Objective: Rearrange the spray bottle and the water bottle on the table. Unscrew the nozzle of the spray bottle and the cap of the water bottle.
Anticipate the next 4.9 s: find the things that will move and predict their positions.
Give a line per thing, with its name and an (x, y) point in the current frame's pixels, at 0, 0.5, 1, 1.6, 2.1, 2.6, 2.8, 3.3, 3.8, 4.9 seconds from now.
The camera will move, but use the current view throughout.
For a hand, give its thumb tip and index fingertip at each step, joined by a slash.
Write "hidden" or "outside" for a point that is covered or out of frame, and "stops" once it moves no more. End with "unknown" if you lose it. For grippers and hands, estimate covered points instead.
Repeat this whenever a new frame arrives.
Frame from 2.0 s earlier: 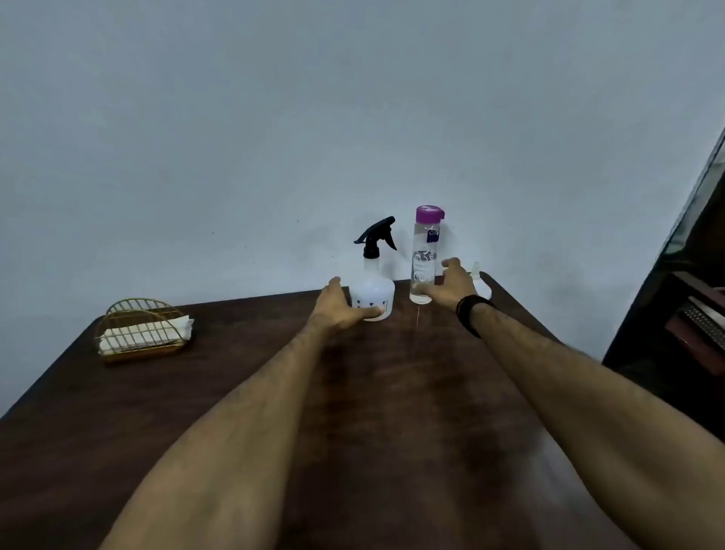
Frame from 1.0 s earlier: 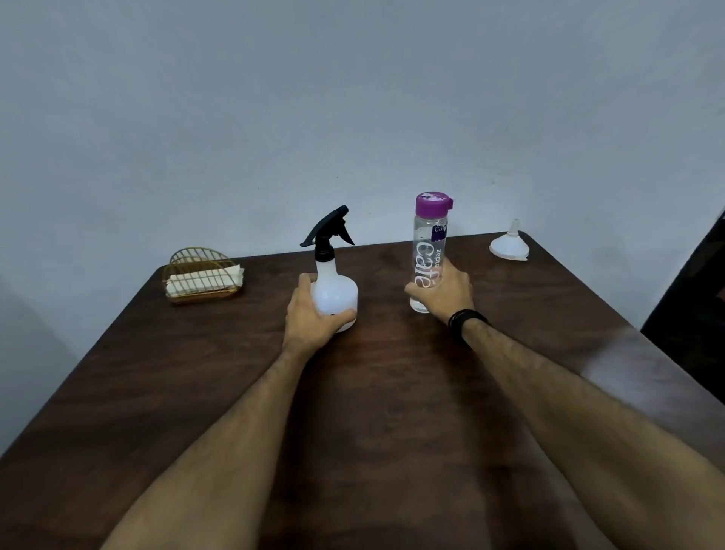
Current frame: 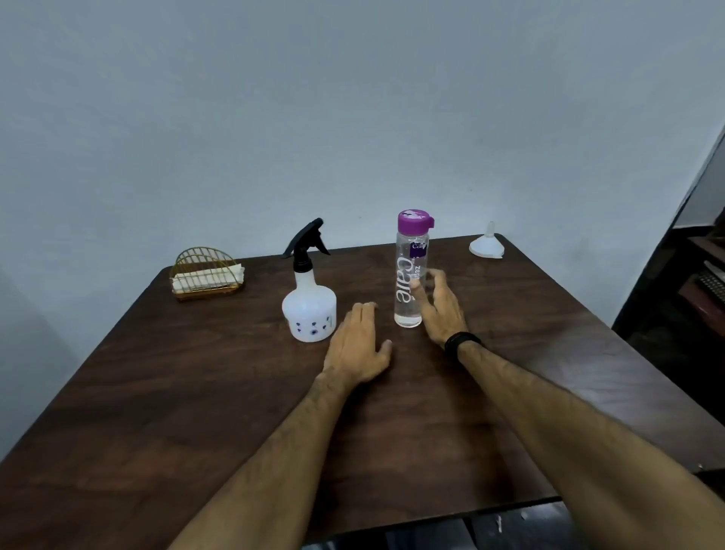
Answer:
white spray bottle: (309, 310) (309, 310) (309, 310) (309, 310) (309, 310) (309, 310) (325, 310) (341, 312) (340, 310) (331, 305)
black spray nozzle with tube: (304, 242) (304, 242) (304, 242) (304, 242) (304, 242) (304, 242) (318, 246) (323, 249) (331, 241) (258, 244)
white plastic funnel: (487, 245) (487, 245) (477, 244) (460, 284) (464, 306) (470, 312) stops
left hand: (391, 338)/(374, 302) (429, 319)/(383, 286) (428, 319)/(393, 286) (423, 322)/(383, 293) (383, 326)/(370, 313) (310, 251)/(287, 251) (319, 263)/(321, 262) (351, 267)/(323, 267) (345, 264)/(322, 263) (260, 256)/(249, 262)
right hand: (412, 279)/(420, 278) (445, 272)/(492, 252) (459, 251)/(479, 243) (445, 292)/(469, 277) (442, 314)/(472, 296) (333, 324)/(351, 294) (307, 319)/(337, 274) (318, 324)/(338, 290) stops

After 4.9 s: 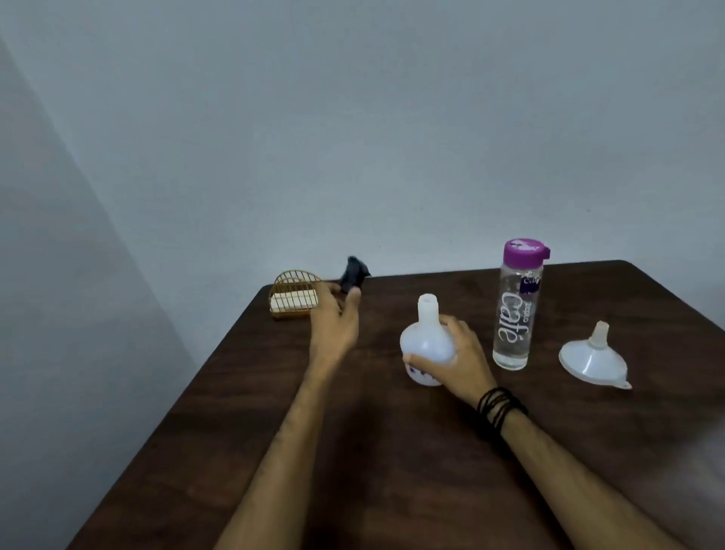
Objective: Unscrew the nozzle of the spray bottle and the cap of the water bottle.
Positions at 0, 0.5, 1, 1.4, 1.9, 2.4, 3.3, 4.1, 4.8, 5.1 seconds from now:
white spray bottle: (428, 345) (434, 348) (451, 353) stops
black spray nozzle with tube: (353, 273) (370, 351) (364, 352) stops
purple bottle cap: (524, 253) (524, 253) (520, 252) (523, 257) (523, 257) (523, 258) (528, 258) (524, 253) (481, 229) (400, 338)
left hand: (354, 285)/(343, 291) (368, 352)/(346, 345) (521, 251)/(489, 225) (544, 256)/(521, 230) (539, 267)/(512, 225) (537, 274)/(514, 224) (565, 269)/(527, 223) (575, 261)/(501, 244) (506, 226)/(488, 206) (416, 335)/(398, 320)
right hand: (406, 359)/(429, 320) (418, 348)/(438, 320) (493, 325)/(526, 306) (492, 339)/(510, 324) (491, 338)/(513, 326) (490, 342)/(514, 325) stops

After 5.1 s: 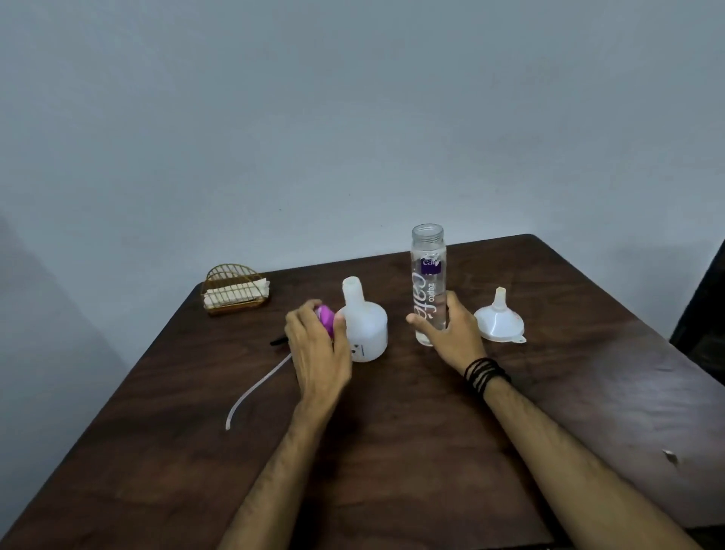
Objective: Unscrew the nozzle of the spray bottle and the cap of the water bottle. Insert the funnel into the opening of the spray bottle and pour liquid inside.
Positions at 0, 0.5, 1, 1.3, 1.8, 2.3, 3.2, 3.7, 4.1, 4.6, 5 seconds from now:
purple bottle cap: (325, 319) (327, 360) (312, 367) stops
white plastic funnel: (498, 321) (498, 321) (498, 321) (483, 328) (440, 353) (383, 339) (379, 271) (356, 247) (355, 246) (348, 261) (346, 262)
left hand: (338, 314)/(321, 302) (338, 362)/(322, 345) (370, 322)/(332, 296) (377, 314)/(358, 304) (375, 315)/(356, 304) (363, 317)/(354, 308) (327, 289)/(322, 277) (368, 316)/(348, 298) (368, 317)/(349, 298) (368, 320)/(347, 296) (346, 328)/(326, 298)
right hand: (408, 317)/(429, 302) (414, 312)/(438, 296) (483, 300)/(507, 279) (480, 314)/(485, 307) (453, 332)/(459, 341) (399, 360)/(411, 324) (368, 301)/(402, 261) (349, 275)/(375, 227) (347, 274)/(367, 238) (341, 287)/(362, 248) (362, 295)/(402, 261)

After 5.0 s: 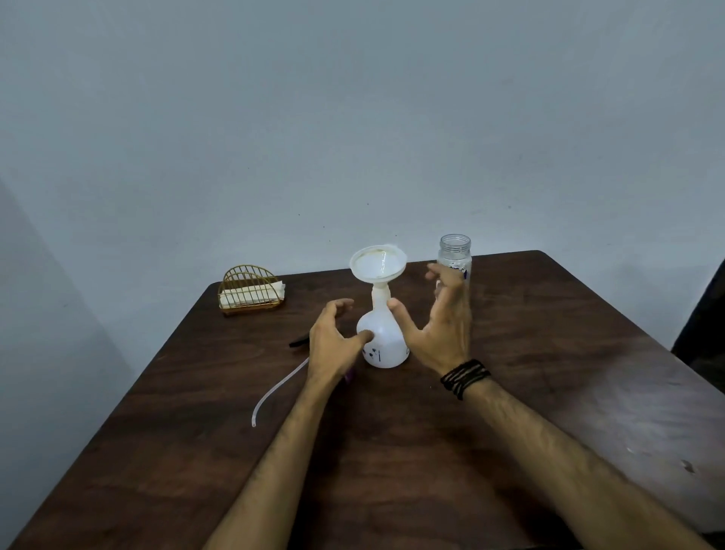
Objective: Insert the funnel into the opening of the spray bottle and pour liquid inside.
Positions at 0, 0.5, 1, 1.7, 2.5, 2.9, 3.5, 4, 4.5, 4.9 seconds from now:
white spray bottle: (383, 335) (394, 333) (402, 339) stops
clear water bottle: (455, 263) (451, 293) (454, 259) (459, 239) (462, 234) (465, 233) (469, 229) (472, 222) stops
left hand: (370, 331)/(350, 302) (399, 280)/(385, 274) (396, 288)/(400, 293) stops
right hand: (393, 298)/(433, 268) (425, 295)/(455, 268) (434, 280)/(453, 243) (460, 255)/(431, 222) (469, 252)/(433, 218) (470, 254)/(435, 219) (474, 250)/(439, 216) (476, 243)/(441, 211) (474, 238)/(439, 209) (476, 237)/(439, 210)

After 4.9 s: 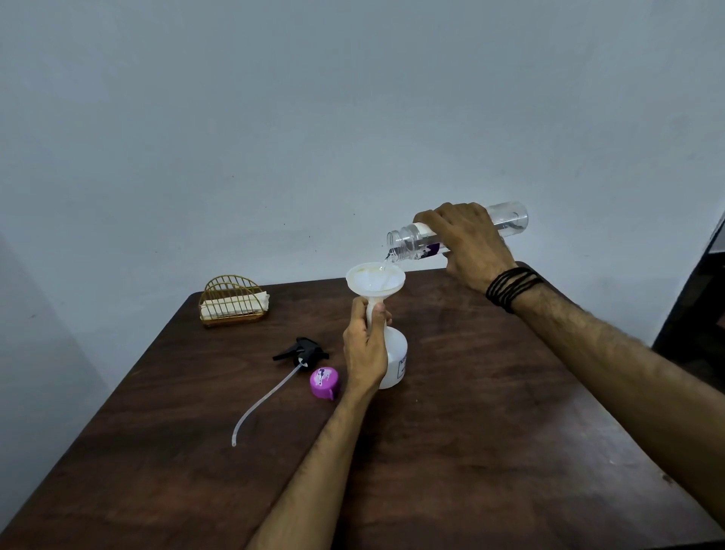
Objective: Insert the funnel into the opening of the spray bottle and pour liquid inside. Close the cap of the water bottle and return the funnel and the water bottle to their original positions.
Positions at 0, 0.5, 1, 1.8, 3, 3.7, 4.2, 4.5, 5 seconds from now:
clear water bottle: (455, 231) (457, 229) (456, 226) (454, 215) (447, 254) (398, 364) (335, 362) (315, 356) (311, 357)
purple bottle cap: (324, 382) (324, 382) (324, 382) (324, 382) (324, 382) (327, 378) (283, 324) (280, 291) (288, 295)
left hand: (377, 302)/(384, 309) (377, 303)/(384, 309) (377, 302)/(385, 309) (379, 302)/(385, 309) (377, 303)/(385, 311) (347, 387)/(332, 354) (290, 312)/(296, 308) (295, 289)/(299, 275) (316, 306)/(316, 273)
right hand: (461, 250)/(424, 223) (463, 247)/(425, 222) (465, 246)/(424, 220) (467, 230)/(420, 215) (438, 278)/(429, 237) (378, 383)/(383, 318) (309, 381)/(323, 317) (285, 371)/(303, 313) (281, 368)/(298, 313)

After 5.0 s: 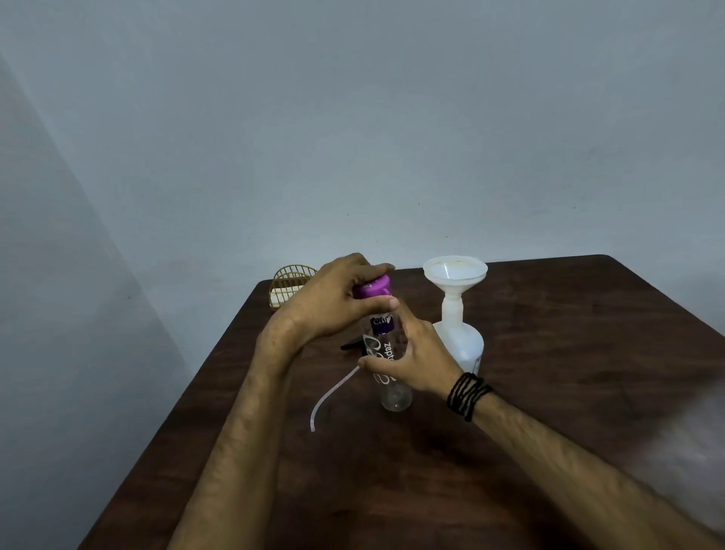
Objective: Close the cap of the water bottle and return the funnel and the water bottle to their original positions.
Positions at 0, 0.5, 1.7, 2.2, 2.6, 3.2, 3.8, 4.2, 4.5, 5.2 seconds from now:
clear water bottle: (386, 349) (392, 350) (394, 351) (393, 352) (408, 360) (503, 359) (575, 334) (620, 317) (616, 318) (608, 248)
purple bottle cap: (373, 287) (387, 292) (389, 294) (389, 295) (408, 300) (521, 292) (609, 272) (654, 253) (643, 258) (639, 197)
white plastic funnel: (455, 274) (455, 274) (455, 274) (455, 274) (455, 274) (463, 270) (524, 282) (568, 362) (559, 374) (555, 288)
left hand: (396, 299)/(393, 264) (366, 293)/(362, 263) (403, 300)/(376, 270) (379, 296)/(362, 271) (384, 313)/(386, 304) (463, 292)/(458, 289) (502, 278)/(490, 267) (552, 344)/(543, 349) (573, 385)/(543, 357) (561, 294)/(536, 284)
right hand: (357, 359)/(373, 305) (364, 359)/(382, 306) (365, 356)/(382, 302) (363, 359)/(381, 300) (382, 366)/(398, 314) (473, 358)/(493, 311) (538, 330)/(580, 291) (581, 323)/(626, 294) (578, 347)/(613, 318) (576, 277)/(605, 259)

